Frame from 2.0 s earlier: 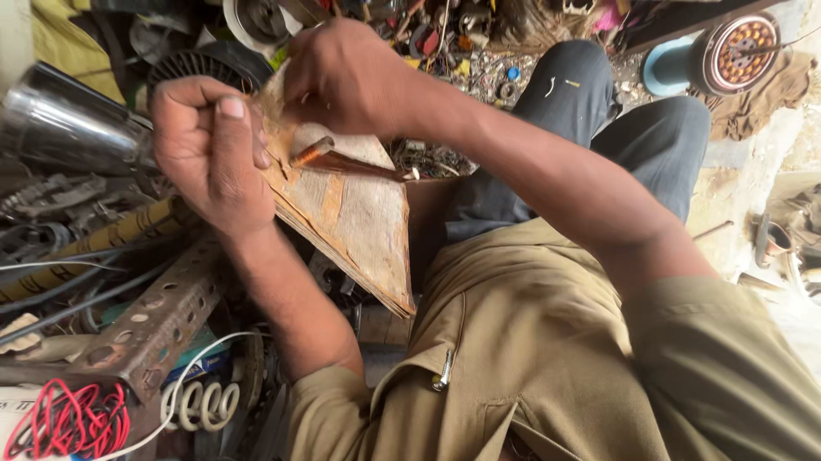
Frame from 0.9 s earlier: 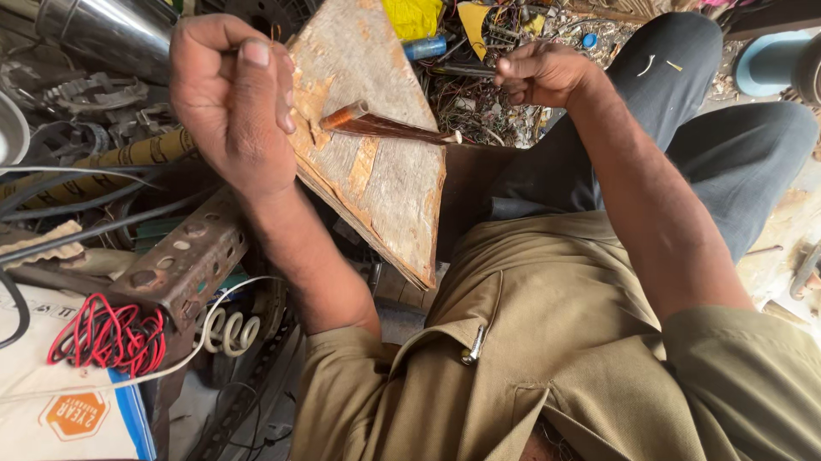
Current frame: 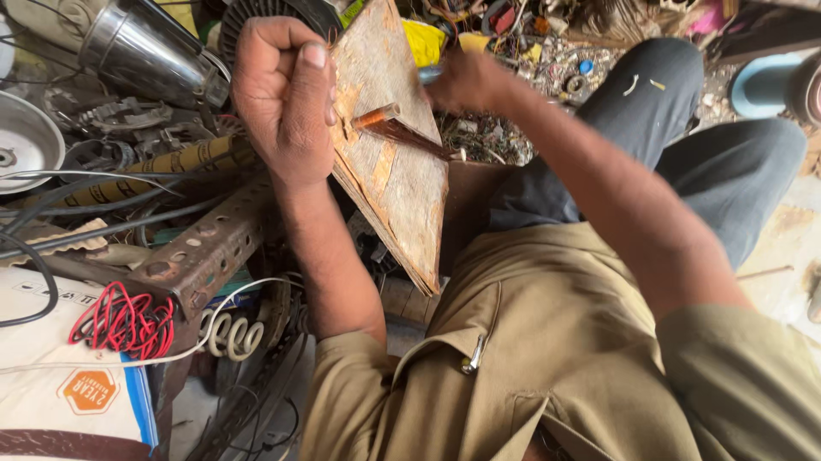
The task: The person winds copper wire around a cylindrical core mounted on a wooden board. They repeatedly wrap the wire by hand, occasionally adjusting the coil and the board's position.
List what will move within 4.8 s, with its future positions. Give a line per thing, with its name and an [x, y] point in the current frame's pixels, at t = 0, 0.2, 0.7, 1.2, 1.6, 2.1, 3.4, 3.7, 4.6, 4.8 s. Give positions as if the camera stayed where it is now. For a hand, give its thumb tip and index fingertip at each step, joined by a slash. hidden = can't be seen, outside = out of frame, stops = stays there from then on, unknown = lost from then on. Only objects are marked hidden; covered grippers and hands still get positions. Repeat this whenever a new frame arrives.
wooden winding board with pegs: [385, 147] [383, 145] [386, 138] [387, 136] [388, 143] [389, 143] [382, 148] [397, 167] [394, 147] [391, 139]
left hand: [311, 49]/[318, 49] [301, 49]/[309, 50] [300, 35]/[313, 35] [292, 39]/[303, 42] [296, 40]/[309, 41] [300, 40]/[313, 31] [290, 42]/[300, 29] [311, 49]/[319, 43] [304, 43]/[317, 39] [295, 41]/[306, 33]
right hand: [415, 100]/[442, 110] [461, 142]/[470, 150] [446, 189]/[464, 180] [448, 129]/[460, 131] [465, 131]/[475, 136] [450, 191]/[458, 188] [469, 175]/[476, 168] [405, 129]/[406, 123] unknown

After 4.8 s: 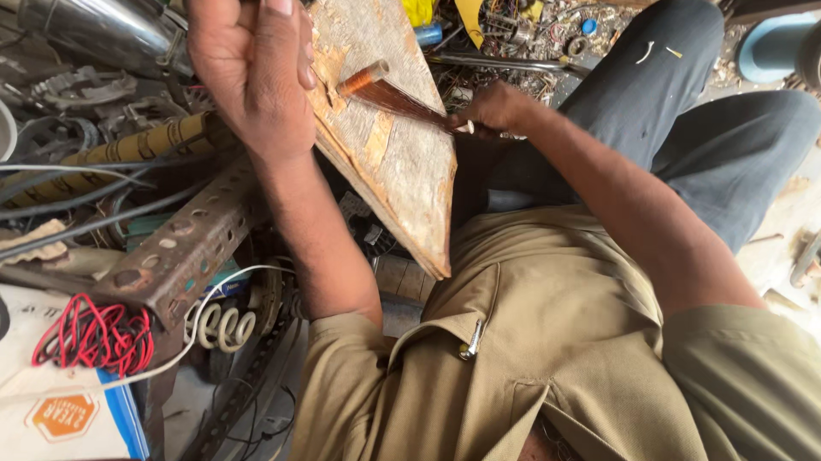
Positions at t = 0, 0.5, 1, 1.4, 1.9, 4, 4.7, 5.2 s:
wooden winding board with pegs: [382, 122] [379, 136] [382, 141] [373, 137] [384, 137] [393, 139] [360, 121] [352, 163]
copper wire coil: [400, 102] [397, 120] [402, 123] [399, 104] [400, 106] hidden [325, 118] [332, 156]
left hand: [271, 9]/outside [271, 14]/[284, 10] [316, 29]/[330, 33] [284, 5]/outside [292, 1]/outside [296, 9]/outside outside/[329, 6] [297, 25]/[304, 37]
right hand: [449, 118]/[458, 115] [455, 145]/[463, 151] [384, 23]/[407, 23] [463, 154]/[472, 145] [390, 12]/[401, 25] unknown

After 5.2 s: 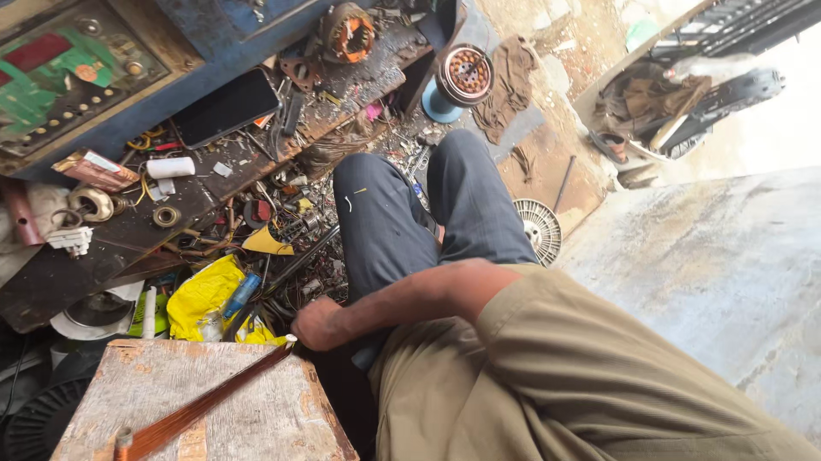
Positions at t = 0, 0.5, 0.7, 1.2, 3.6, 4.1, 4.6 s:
wooden winding board with pegs: [205, 410] [229, 389] [188, 389] [191, 388] hidden hidden hidden
copper wire coil: [205, 403] [203, 385] [202, 376] [199, 371] [172, 383] [198, 379] [184, 388]
left hand: [55, 386]/[72, 384] [38, 420]/[63, 418] [17, 436]/[47, 436] [0, 454]/[30, 457] unknown
right hand: [303, 335]/[310, 333] [96, 432]/[90, 418] [159, 329]/[182, 313] [309, 351]/[309, 344] [267, 379]/[263, 370] [97, 388]/[106, 374] [225, 341]/[177, 324]

